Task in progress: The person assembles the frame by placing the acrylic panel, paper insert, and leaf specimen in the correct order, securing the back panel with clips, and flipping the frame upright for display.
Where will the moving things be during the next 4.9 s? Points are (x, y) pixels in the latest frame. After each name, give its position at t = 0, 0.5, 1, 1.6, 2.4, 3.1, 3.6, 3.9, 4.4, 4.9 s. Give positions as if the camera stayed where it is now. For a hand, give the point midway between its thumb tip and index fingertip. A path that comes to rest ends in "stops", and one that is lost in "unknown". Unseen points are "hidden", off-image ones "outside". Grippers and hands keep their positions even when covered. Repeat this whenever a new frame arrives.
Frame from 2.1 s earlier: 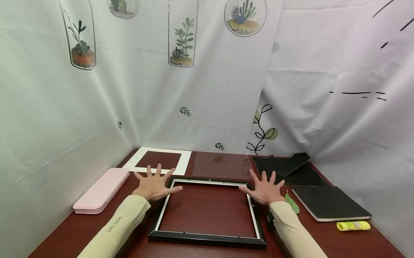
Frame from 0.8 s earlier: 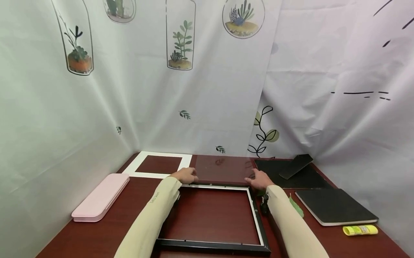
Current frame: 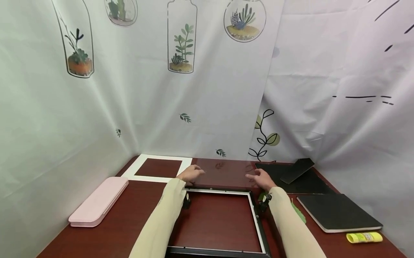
clear acrylic panel: (223, 173) (225, 171) (227, 171) (224, 169) (218, 188) (211, 209) (210, 211) stops
left hand: (200, 173) (198, 171) (199, 176) (192, 164) (176, 190) (160, 199) (163, 210) stops
right hand: (250, 174) (255, 171) (253, 170) (254, 168) (252, 189) (249, 207) (246, 208) stops

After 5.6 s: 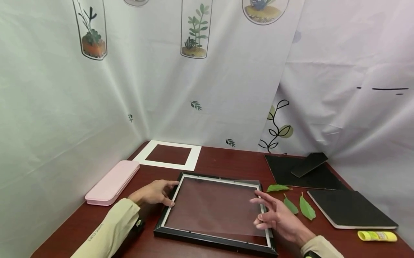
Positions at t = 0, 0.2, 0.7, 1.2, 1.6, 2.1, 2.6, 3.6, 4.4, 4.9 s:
clear acrylic panel: (217, 205) (217, 205) (220, 204) (220, 205) (221, 205) (226, 199) (227, 192) stops
black picture frame: (217, 208) (217, 207) (219, 205) (219, 205) (219, 205) (226, 200) stops
white paper mat insert: (168, 154) (168, 154) (168, 154) (168, 154) (168, 154) (168, 154) (168, 154) (168, 154) (168, 155) (168, 144)
left hand: (173, 197) (172, 197) (174, 196) (174, 196) (175, 196) (182, 191) (180, 187) (161, 168) (158, 170) (159, 163)
right hand: (256, 206) (255, 206) (251, 204) (250, 206) (254, 206) (260, 198) (257, 192) (193, 169) (195, 168) (201, 162)

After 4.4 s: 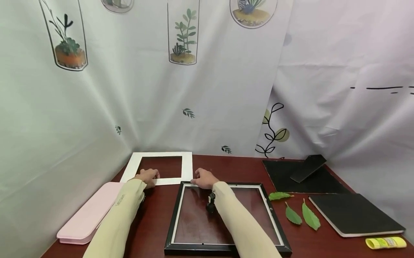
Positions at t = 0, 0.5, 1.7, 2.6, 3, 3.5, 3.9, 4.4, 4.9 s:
white paper mat insert: (160, 167) (159, 155) (213, 162) (227, 190) (229, 203) (224, 208) stops
left hand: (150, 184) (151, 176) (185, 186) (181, 198) (178, 209) stops
right hand: (190, 179) (196, 172) (242, 169) (263, 186) (262, 190) (256, 195) (254, 196) (255, 204) (256, 212)

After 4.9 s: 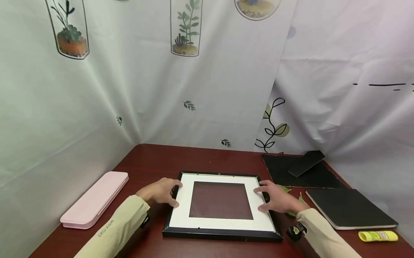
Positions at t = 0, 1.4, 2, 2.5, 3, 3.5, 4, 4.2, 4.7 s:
clear acrylic panel: (221, 200) (216, 188) stops
black picture frame: (221, 201) (215, 189) stops
white paper mat insert: (221, 200) (215, 188) (216, 187) stops
right hand: (254, 204) (250, 197) (243, 198) (242, 199) (243, 201) (242, 207) (246, 210) (245, 209) (249, 193)

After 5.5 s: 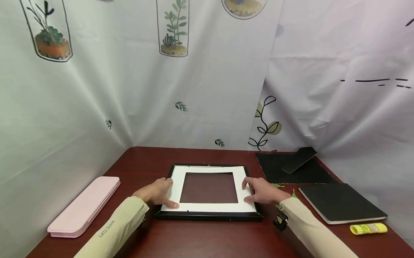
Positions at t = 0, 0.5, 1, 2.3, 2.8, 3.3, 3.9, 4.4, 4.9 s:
right hand: (242, 197) (241, 199) (225, 209) (236, 208) (239, 189) (244, 183) (244, 187) (244, 189) (243, 192)

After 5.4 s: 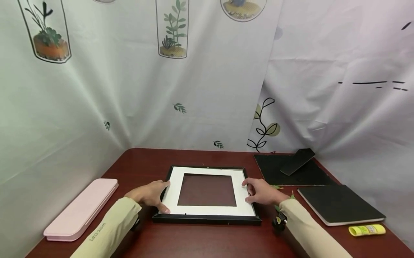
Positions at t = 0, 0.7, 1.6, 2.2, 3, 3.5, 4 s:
small dark green leaf: hidden hidden hidden (282, 208) (269, 201) (267, 203) (258, 189)
left hand: (164, 200) (169, 194) (169, 187) (166, 198) stops
right hand: (241, 195) (240, 191) (253, 191) (277, 197) (280, 203) (275, 198) (268, 186)

